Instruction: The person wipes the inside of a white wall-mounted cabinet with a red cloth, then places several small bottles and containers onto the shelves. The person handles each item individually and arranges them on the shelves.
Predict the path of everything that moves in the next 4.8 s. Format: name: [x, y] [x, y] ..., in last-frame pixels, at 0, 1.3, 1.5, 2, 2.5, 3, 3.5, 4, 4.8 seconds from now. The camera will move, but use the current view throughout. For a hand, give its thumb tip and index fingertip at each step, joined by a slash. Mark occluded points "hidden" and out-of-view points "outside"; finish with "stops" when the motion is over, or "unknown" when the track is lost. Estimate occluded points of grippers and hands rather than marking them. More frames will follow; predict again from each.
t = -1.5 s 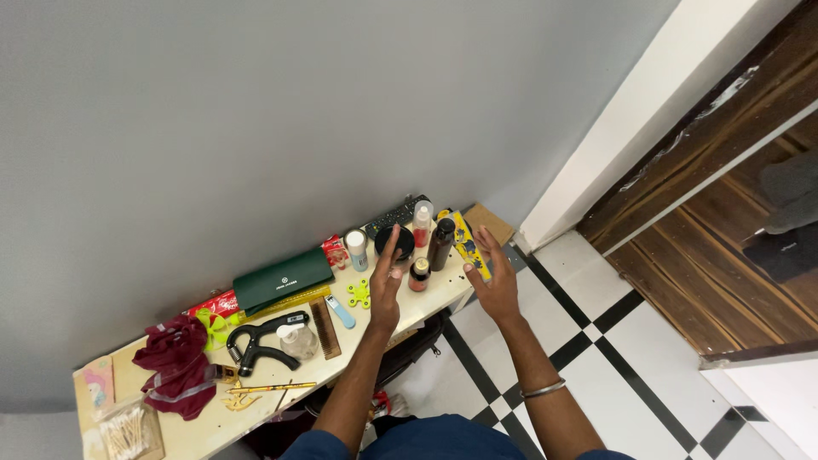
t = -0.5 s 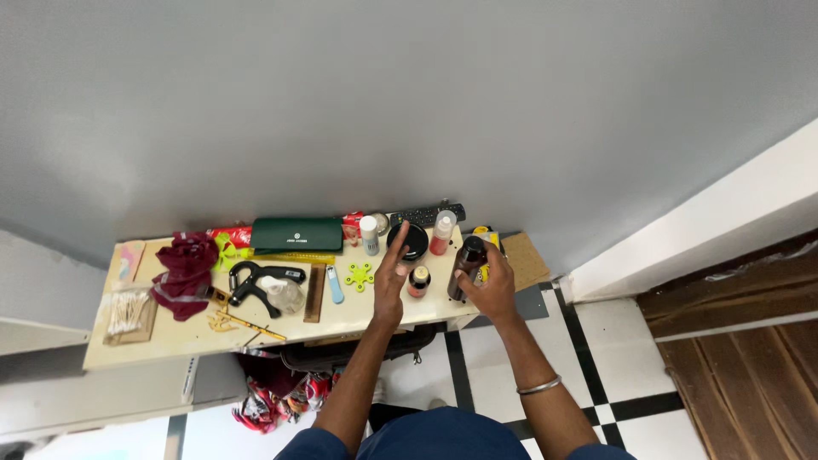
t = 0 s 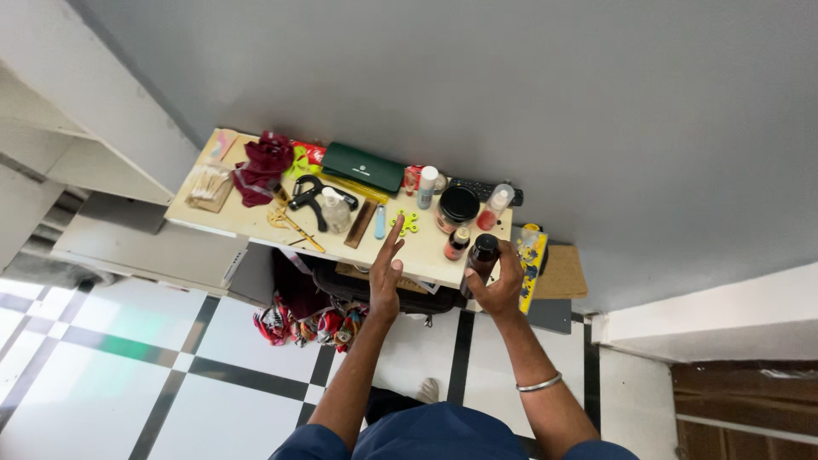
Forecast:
tall dark brown bottle: [481, 262] [190, 308] [150, 304] [99, 244] [82, 201] [40, 177] outside [12, 109] [37, 41]
left hand: [395, 261]/[397, 219] [20, 391]/[27, 334] outside outside outside outside outside outside outside
right hand: [466, 268]/[485, 246] [177, 318]/[180, 286] [136, 317]/[137, 286] [81, 254]/[84, 224] [64, 208]/[60, 179] [16, 183]/[18, 155] outside outside [26, 48]/[14, 13]

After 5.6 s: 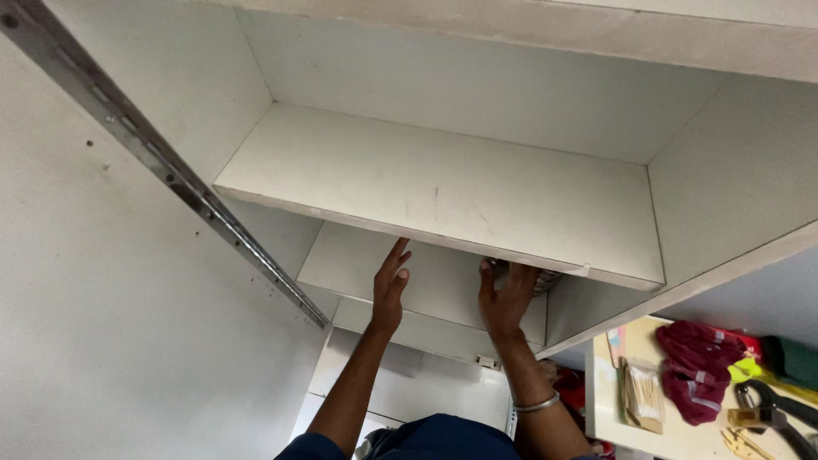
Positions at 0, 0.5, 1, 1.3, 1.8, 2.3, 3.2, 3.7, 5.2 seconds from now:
left hand: [406, 268]/[403, 237] [396, 244]/[407, 220] [405, 258]/[418, 231] [406, 272]/[427, 240] [449, 323]/[474, 280] [552, 444]/[568, 386] outside outside outside
right hand: [484, 262]/[511, 241] [497, 261]/[526, 243] [494, 279]/[522, 263] [486, 301]/[523, 282] [539, 394]/[576, 345] outside outside outside outside

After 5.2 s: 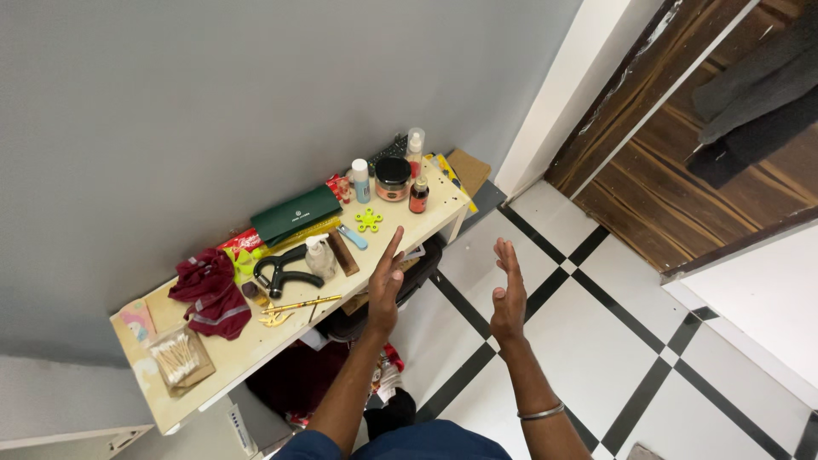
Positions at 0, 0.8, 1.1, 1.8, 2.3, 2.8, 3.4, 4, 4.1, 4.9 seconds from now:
clear spray bottle with pink base: [414, 151] [414, 151] [414, 151] [421, 138] [422, 122] [417, 115] [386, 180] [343, 323] [331, 347] outside
left hand: [397, 270]/[397, 231] [366, 173]/[365, 145] [362, 157]/[354, 133] [366, 144]/[343, 134] [375, 149]/[344, 143] [375, 161]/[338, 151] [354, 262]/[304, 247] outside outside outside
right hand: [499, 288]/[509, 242] [443, 175]/[449, 148] [438, 148]/[441, 126] [419, 143]/[412, 115] [417, 130]/[419, 102] [408, 129]/[414, 99] [381, 195]/[379, 161] [346, 346]/[332, 312] [334, 370]/[317, 338] outside

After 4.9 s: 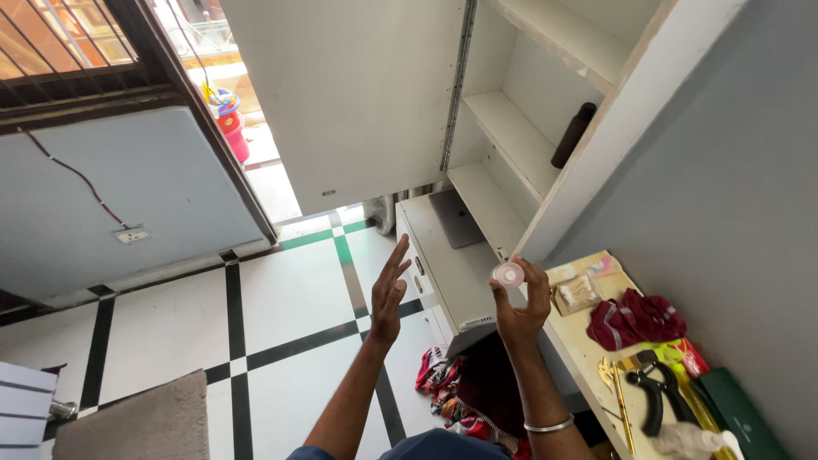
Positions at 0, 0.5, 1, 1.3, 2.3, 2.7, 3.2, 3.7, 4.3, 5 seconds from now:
clear spray bottle with pink base: [507, 275] [500, 232] [489, 196] [477, 178] [535, 135] [562, 134] [575, 135] stops
left hand: [400, 281]/[403, 241] [407, 234]/[403, 203] [395, 177]/[400, 155] [385, 149]/[394, 131] [448, 95]/[462, 87] [485, 79]/[498, 73] [512, 73]/[528, 70] [526, 76]/[542, 78] [526, 69]/[554, 79] [521, 111]/[556, 119]
right hand: [491, 280]/[517, 261] [486, 233]/[508, 211] [476, 192]/[498, 175] [464, 170]/[493, 158] [522, 123]/[540, 112] [551, 121]/[574, 112] [567, 122]/[580, 111] [579, 122]/[596, 108] [557, 139]/[577, 127] [551, 187]/[568, 181]

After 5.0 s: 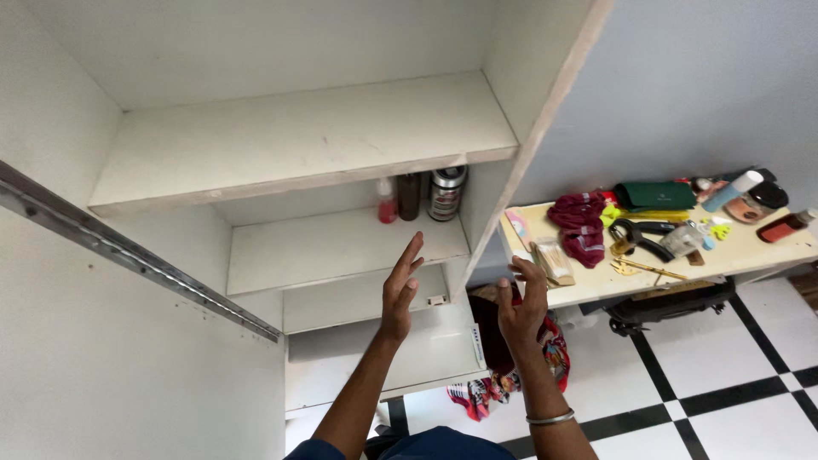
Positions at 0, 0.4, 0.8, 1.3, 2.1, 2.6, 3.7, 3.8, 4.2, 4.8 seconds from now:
left hand: [413, 282]/[416, 236] [516, 324]/[511, 274] [621, 359]/[618, 309] [709, 352]/[708, 312] [785, 329]/[790, 301] outside outside outside outside outside/[797, 201]
right hand: [505, 278]/[516, 259] [603, 329]/[616, 310] [714, 391]/[732, 376] outside outside outside outside outside outside outside

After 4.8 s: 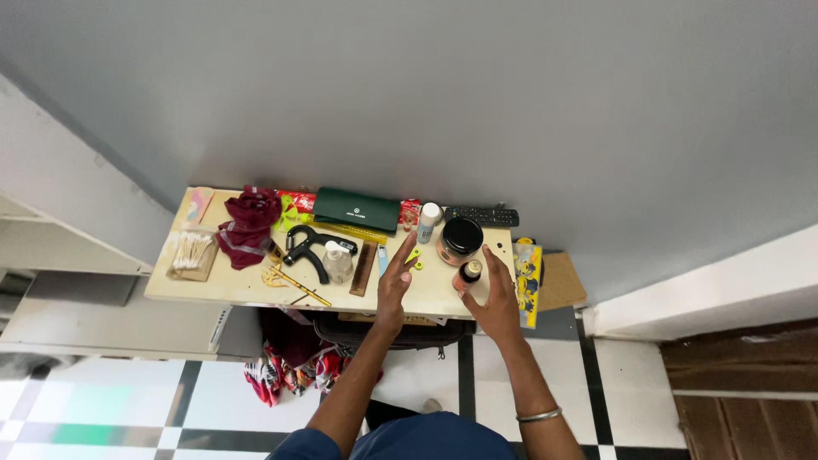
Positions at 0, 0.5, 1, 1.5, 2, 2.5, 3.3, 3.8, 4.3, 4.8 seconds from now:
small amber bottle with gold cap and red label: [468, 275] [468, 275] [466, 276] [469, 276] [469, 279] [471, 277] [473, 274] [461, 277] [405, 291] [307, 325]
left hand: [407, 272]/[410, 234] [409, 280]/[401, 244] [406, 282]/[396, 249] [408, 278]/[399, 247] [411, 277]/[401, 246] [412, 276]/[401, 243] [405, 281]/[396, 247] [382, 293]/[372, 257] [293, 331]/[290, 281] [130, 400]/[142, 336]
right hand: [460, 292]/[486, 246] [453, 294]/[492, 243] [451, 293]/[479, 259] [453, 288]/[465, 265] [449, 293]/[459, 270] [448, 284]/[460, 266] [452, 273]/[461, 270] [440, 278]/[447, 274] [384, 292]/[389, 289] [284, 332]/[286, 328]

